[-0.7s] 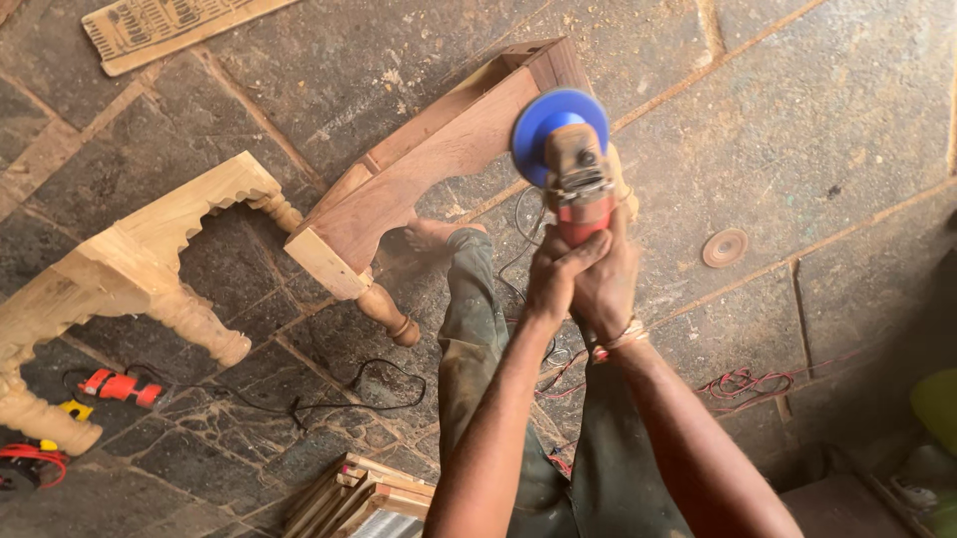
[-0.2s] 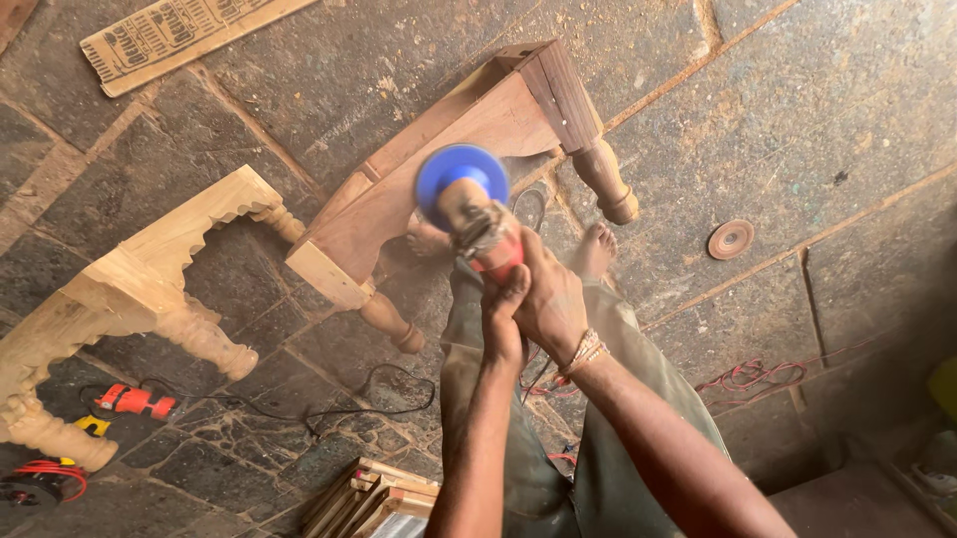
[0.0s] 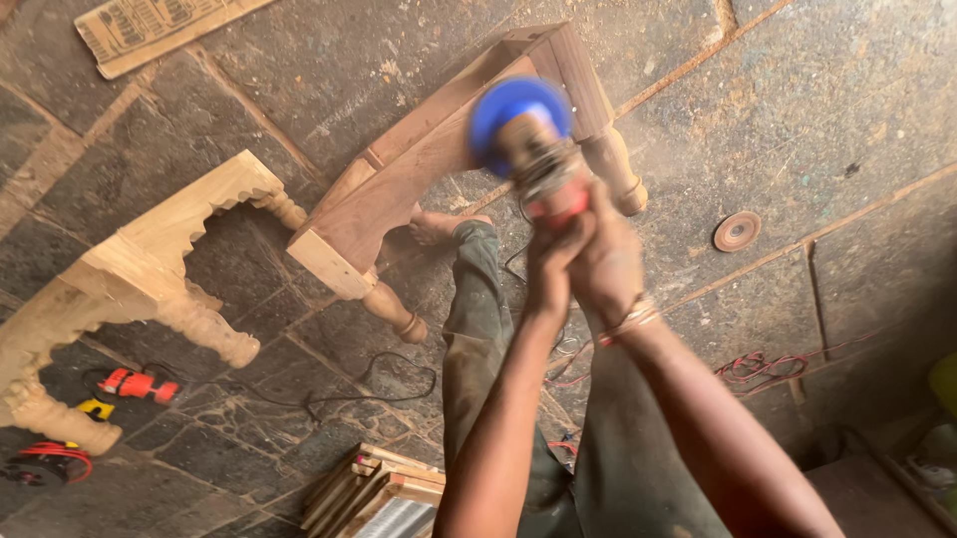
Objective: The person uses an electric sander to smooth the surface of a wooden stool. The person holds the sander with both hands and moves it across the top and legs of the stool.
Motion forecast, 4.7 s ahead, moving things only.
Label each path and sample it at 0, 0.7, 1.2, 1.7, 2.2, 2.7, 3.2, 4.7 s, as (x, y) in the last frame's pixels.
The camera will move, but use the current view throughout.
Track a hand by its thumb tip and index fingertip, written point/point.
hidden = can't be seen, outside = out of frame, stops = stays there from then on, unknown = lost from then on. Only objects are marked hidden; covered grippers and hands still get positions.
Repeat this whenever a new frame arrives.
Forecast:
red electric sander with blue disc: (538, 157) (532, 166) (605, 127) (527, 110) (588, 170) (454, 215) (565, 139) (372, 277)
left hand: (578, 227)/(570, 200) (580, 224)/(576, 203) (642, 197)/(638, 184) (584, 185)/(582, 168) (617, 239)/(613, 213) (496, 273)/(497, 246) (582, 227)/(579, 212) (390, 355)/(408, 312)
right hand: (562, 222)/(580, 180) (543, 235)/(571, 194) (597, 194)/(639, 156) (561, 177)/(578, 137) (576, 235)/(633, 186) (475, 274)/(495, 228) (571, 211)/(577, 196) (425, 334)/(421, 289)

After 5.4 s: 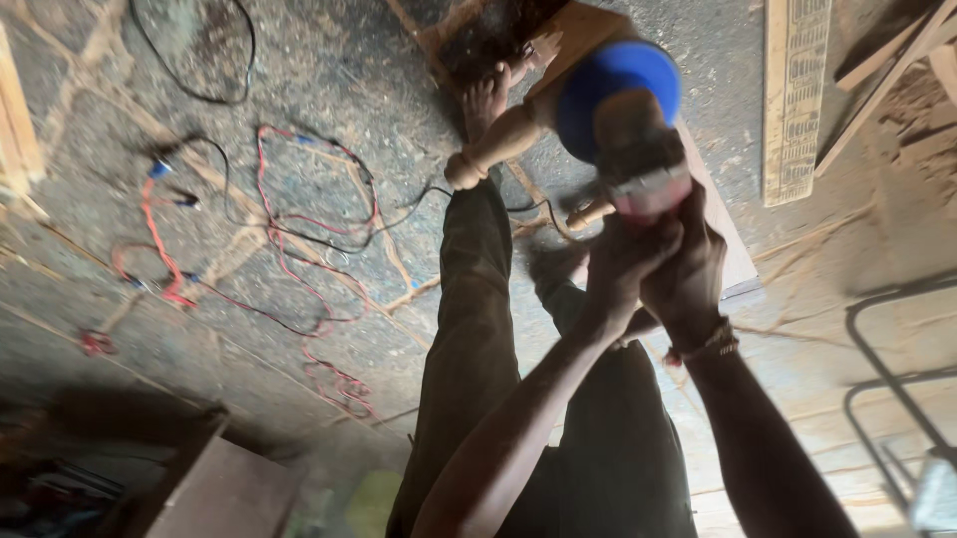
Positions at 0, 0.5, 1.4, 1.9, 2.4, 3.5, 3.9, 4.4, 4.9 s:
red electric sander with blue disc: (636, 139) (678, 143) (710, 166) (656, 180) (761, 160) (736, 196) (670, 193) (676, 181) (699, 204)
left hand: (673, 233)/(656, 203) (718, 225)/(710, 207) (750, 249)/(729, 233) (707, 263)/(695, 220) (798, 254)/(763, 239) (749, 291)/(736, 260) (705, 279)/(702, 251) (718, 282)/(717, 249) (723, 288)/(719, 273)
right hand: (637, 210)/(673, 175) (661, 209)/(709, 188) (707, 223)/(735, 209) (671, 238)/(699, 214) (732, 230)/(771, 210) (697, 263)/(741, 247) (670, 266)/(700, 247) (667, 258)/(704, 236) (676, 267)/(712, 254)

